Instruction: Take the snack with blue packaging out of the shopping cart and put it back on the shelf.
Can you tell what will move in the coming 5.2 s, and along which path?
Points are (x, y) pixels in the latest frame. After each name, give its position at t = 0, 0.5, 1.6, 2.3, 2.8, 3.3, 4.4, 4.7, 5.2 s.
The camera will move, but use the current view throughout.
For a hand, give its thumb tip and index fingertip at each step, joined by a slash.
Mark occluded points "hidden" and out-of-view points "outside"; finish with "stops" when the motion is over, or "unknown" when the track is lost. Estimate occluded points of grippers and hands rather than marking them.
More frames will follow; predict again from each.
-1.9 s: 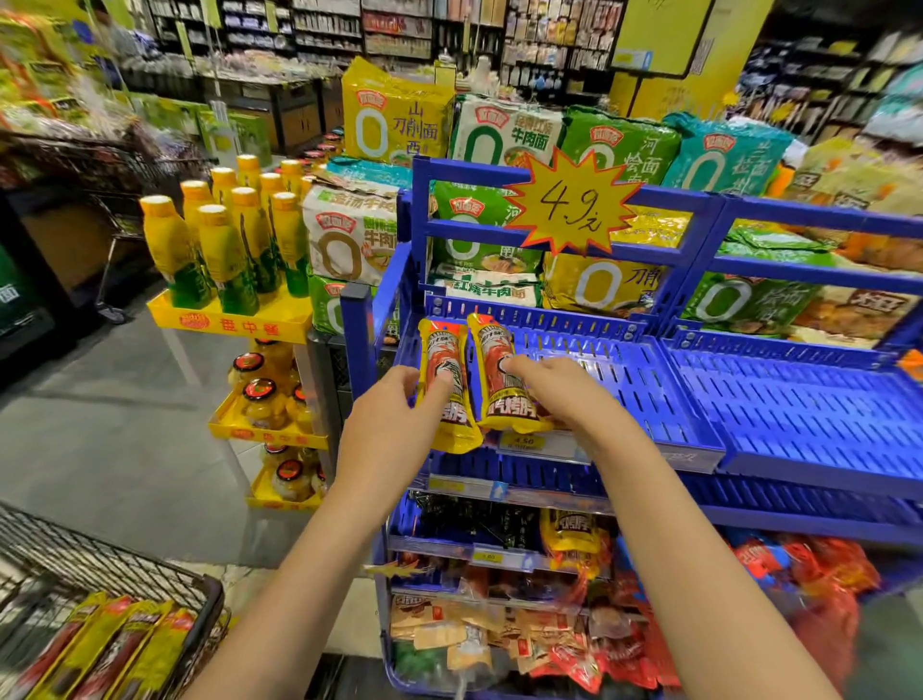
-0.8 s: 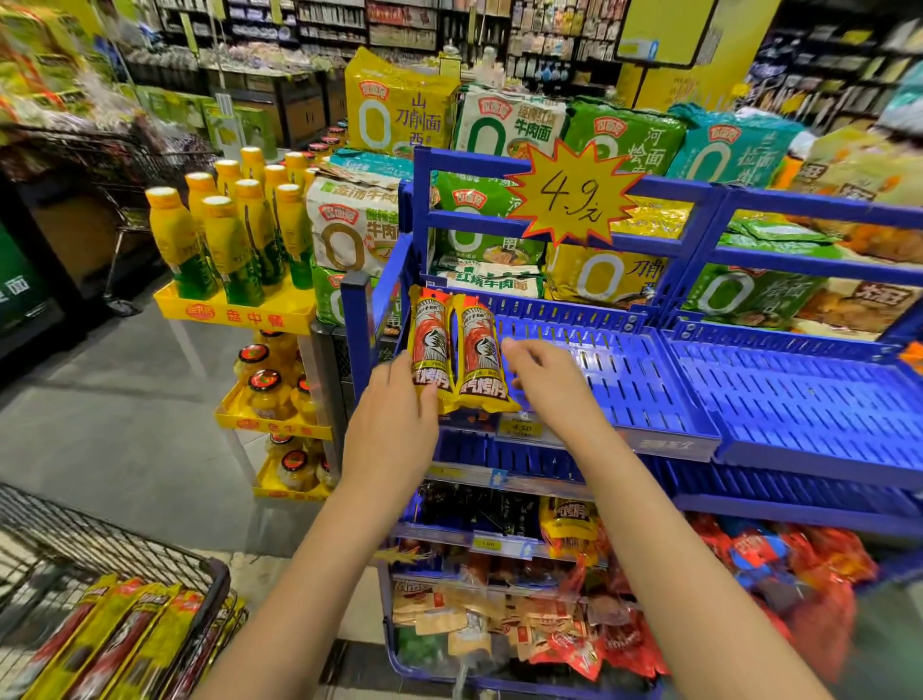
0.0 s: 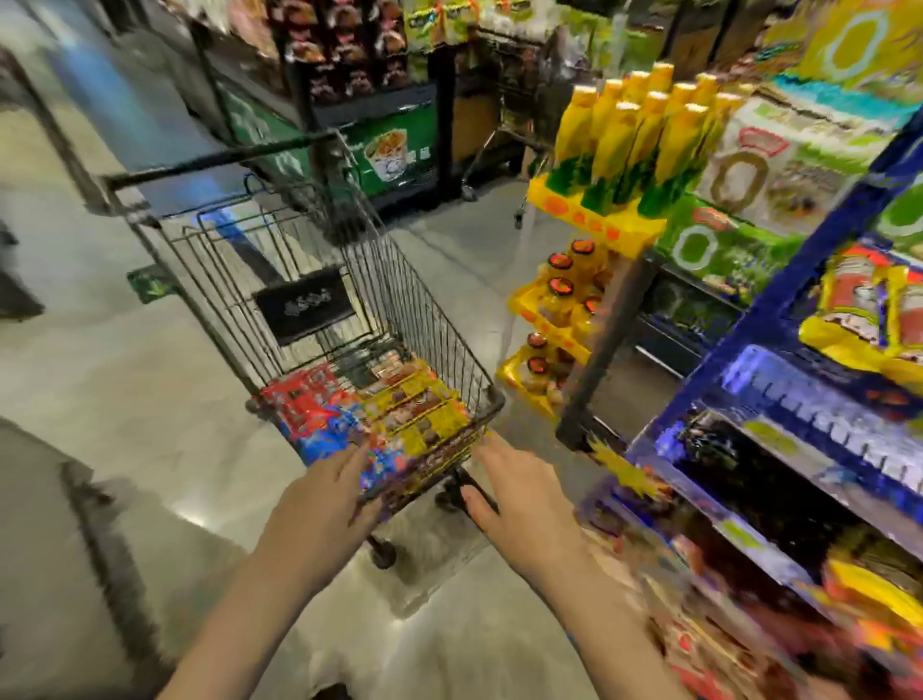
yellow sausage snack pack: hidden (413, 408) (413, 408) (416, 407) (416, 405) (410, 402) (552, 626) outside outside
yellow sausage snack pack: hidden (386, 384) (386, 384) (388, 386) (387, 383) (371, 365) (500, 482) (594, 538) (768, 533)
left hand: (385, 508)/(368, 457) (269, 449)/(280, 424) (359, 369)/(361, 370) (375, 392)/(374, 388) (375, 389)/(373, 383) (365, 366)/(365, 364) (482, 501)/(494, 497) (577, 569)/(588, 549) (779, 581)/(790, 570)
right hand: (462, 481)/(465, 448) (344, 486)/(357, 466) (390, 394)/(413, 406) (399, 409)/(415, 422) (407, 398)/(426, 417) (406, 387)/(421, 407) (528, 614)/(551, 619) outside outside

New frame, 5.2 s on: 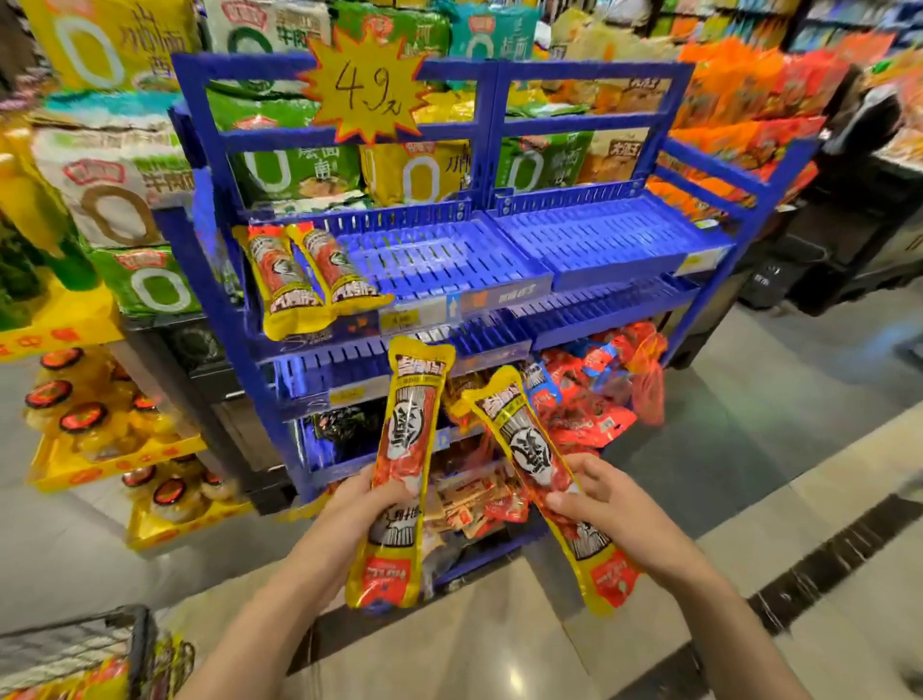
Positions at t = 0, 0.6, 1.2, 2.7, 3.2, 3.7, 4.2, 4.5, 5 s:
yellow sausage snack pack: (545, 479) (571, 439) (558, 393) (386, 261) stops
yellow sausage snack pack: (402, 469) (471, 431) (463, 423) (356, 399) (432, 382) (513, 246) (430, 253) stops
left hand: (429, 502)/(430, 474) (515, 439)/(505, 437) (508, 424)/(496, 415) (392, 387)/(372, 387) (465, 395)/(433, 381) (366, 325)/(326, 273) (366, 355)/(330, 299) (365, 341)/(332, 297) (302, 362)/(256, 325)
right hand: (549, 505)/(541, 474) (596, 447)/(560, 430) (597, 424)/(586, 442) (380, 242)/(407, 249) (462, 389)/(422, 359) (518, 243)/(516, 263) (422, 248)/(442, 261) (419, 245)/(430, 264) (429, 198)/(420, 176)

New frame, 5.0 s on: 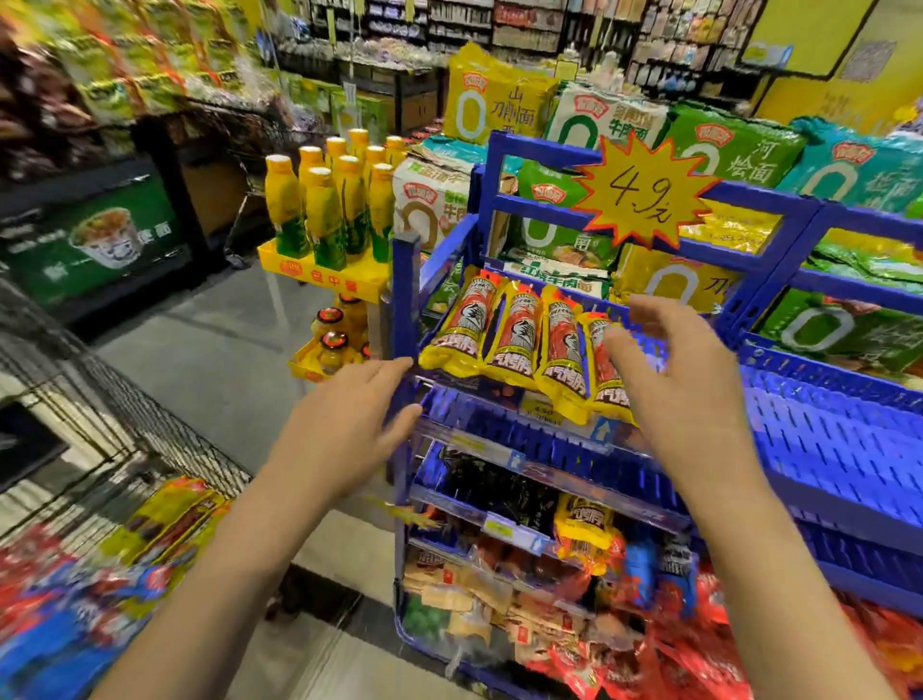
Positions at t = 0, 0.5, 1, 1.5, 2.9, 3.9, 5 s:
blue sausage snack pack: hidden (104, 586) (104, 586) (104, 586) (138, 572) (153, 464) (599, 647)
blue sausage snack pack: hidden hidden hidden hidden (94, 623) (24, 504) (456, 570)
left hand: (422, 401)/(413, 351) (258, 544)/(234, 509) (124, 596)/(112, 590) (97, 551)/(87, 556) (115, 612)/(70, 643) (50, 487)/(34, 495) (464, 595)/(459, 573)
right hand: (610, 321)/(621, 294) (321, 569)/(321, 523) (213, 553)/(219, 529) (166, 523)/(179, 513) (127, 581)/(136, 565) (123, 475)/(143, 464) outside/(579, 641)

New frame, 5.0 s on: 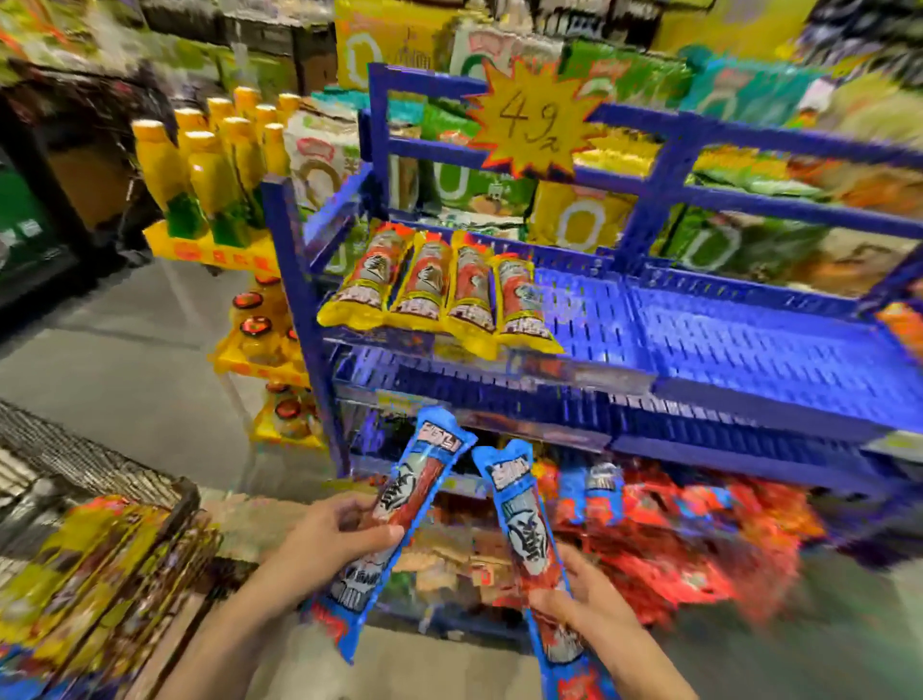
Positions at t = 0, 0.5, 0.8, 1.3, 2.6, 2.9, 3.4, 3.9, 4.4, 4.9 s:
blue sausage snack pack: (537, 566) (624, 540) (606, 561) (634, 580) (592, 539) (594, 536) (547, 514) (442, 426) (430, 394) (417, 383)
blue sausage snack pack: (392, 522) (484, 530) (486, 535) (511, 522) (464, 510) (475, 526) (421, 523) (384, 418) (367, 388) (359, 376)
left hand: (402, 545)/(395, 524) (467, 552)/(470, 528) (467, 541)/(486, 518) (484, 505)/(427, 463) (510, 530)/(505, 508) (519, 538)/(512, 518) (470, 537)/(445, 525) (399, 408)/(407, 418) (369, 386)/(373, 402) (360, 380)/(355, 379)
right hand: (522, 623)/(520, 565) (578, 552)/(584, 525) (559, 576)/(569, 551) (582, 581)/(588, 564) (629, 585)/(629, 576) (567, 552)/(541, 545) (536, 524)/(524, 517) (432, 415)/(434, 425) (430, 402)/(445, 404) (406, 383)/(433, 386)

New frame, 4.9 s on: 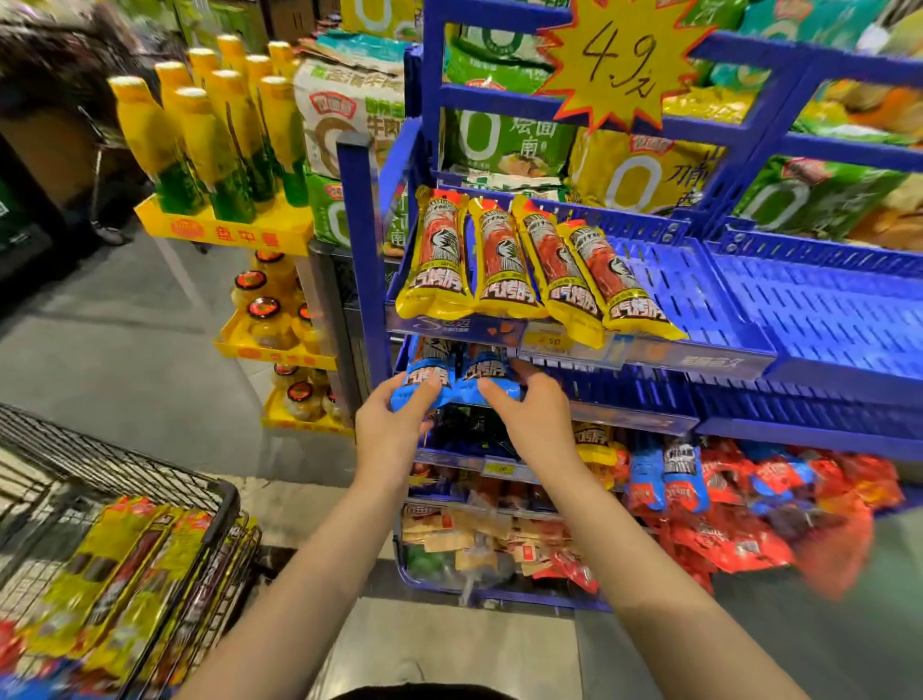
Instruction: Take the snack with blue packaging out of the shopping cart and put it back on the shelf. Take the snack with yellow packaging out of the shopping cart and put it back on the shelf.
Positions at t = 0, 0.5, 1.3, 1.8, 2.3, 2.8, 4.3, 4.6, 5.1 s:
blue sausage snack pack: (428, 369) (422, 364) (419, 350) stops
yellow sausage snack pack: hidden hidden hidden hidden (104, 569) (104, 569) (68, 578) (23, 570) (58, 636)
yellow sausage snack pack: hidden hidden hidden hidden (164, 582) (164, 582) (128, 586) (71, 580) outside
left hand: (431, 374)/(420, 372) (429, 361)/(414, 375) (379, 667)/(325, 621) outside outside outside (37, 594)/(45, 580) outside/(2, 569) outside/(34, 696)
right hand: (479, 374)/(502, 374) (476, 373)/(503, 355) (471, 621)/(456, 578) outside/(221, 688) (51, 687)/(73, 644) (69, 646)/(101, 622) (85, 616)/(137, 615) (38, 619)/(59, 604) outside

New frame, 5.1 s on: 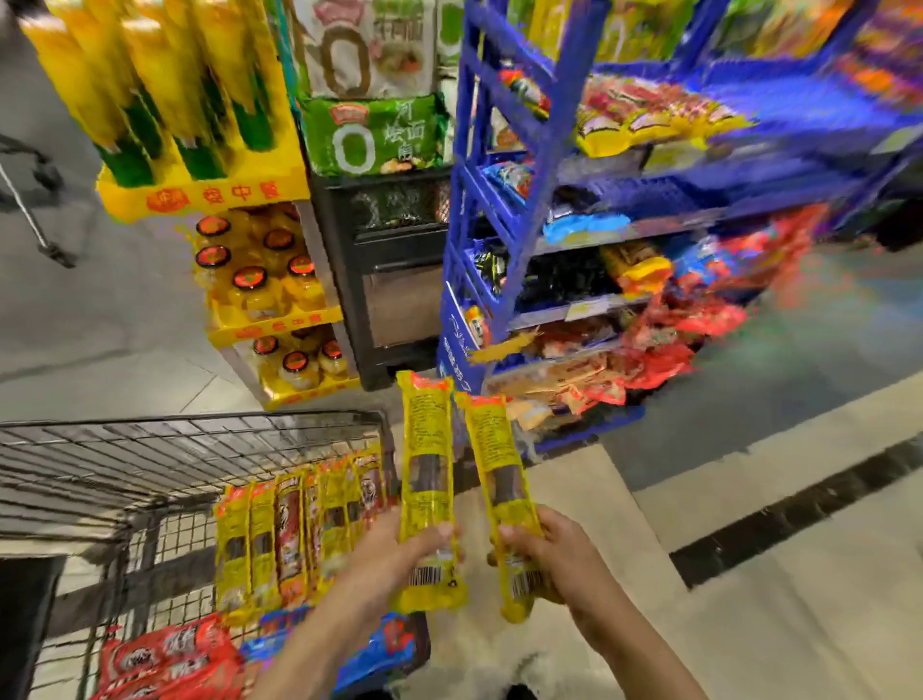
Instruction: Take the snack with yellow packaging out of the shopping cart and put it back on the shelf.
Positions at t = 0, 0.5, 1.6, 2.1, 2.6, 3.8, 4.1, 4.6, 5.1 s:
yellow sausage snack pack: (427, 488) (657, 423) (773, 250) (802, 193) (764, 58) (732, 96) (734, 98) (734, 98) hidden
yellow sausage snack pack: (505, 498) (770, 447) (847, 255) (880, 188) (809, 73) (769, 85) (769, 87) (769, 87) hidden
left hand: (466, 533)/(453, 516) (739, 491)/(691, 456) (854, 266)/(793, 255) (879, 202)/(827, 190) (838, 26)/(776, 37) (793, 103)/(743, 81) (800, 84)/(756, 62) (739, 252)/(686, 241) (643, 602)/(576, 605)
right hand: (496, 532)/(495, 526) (754, 489)/(741, 473) (868, 268)/(820, 247) (890, 194)/(888, 162) (840, 65)/(820, 58) (806, 97)/(777, 80) (822, 84)/(794, 69) (836, 176)/(778, 158) (629, 502)/(592, 493)

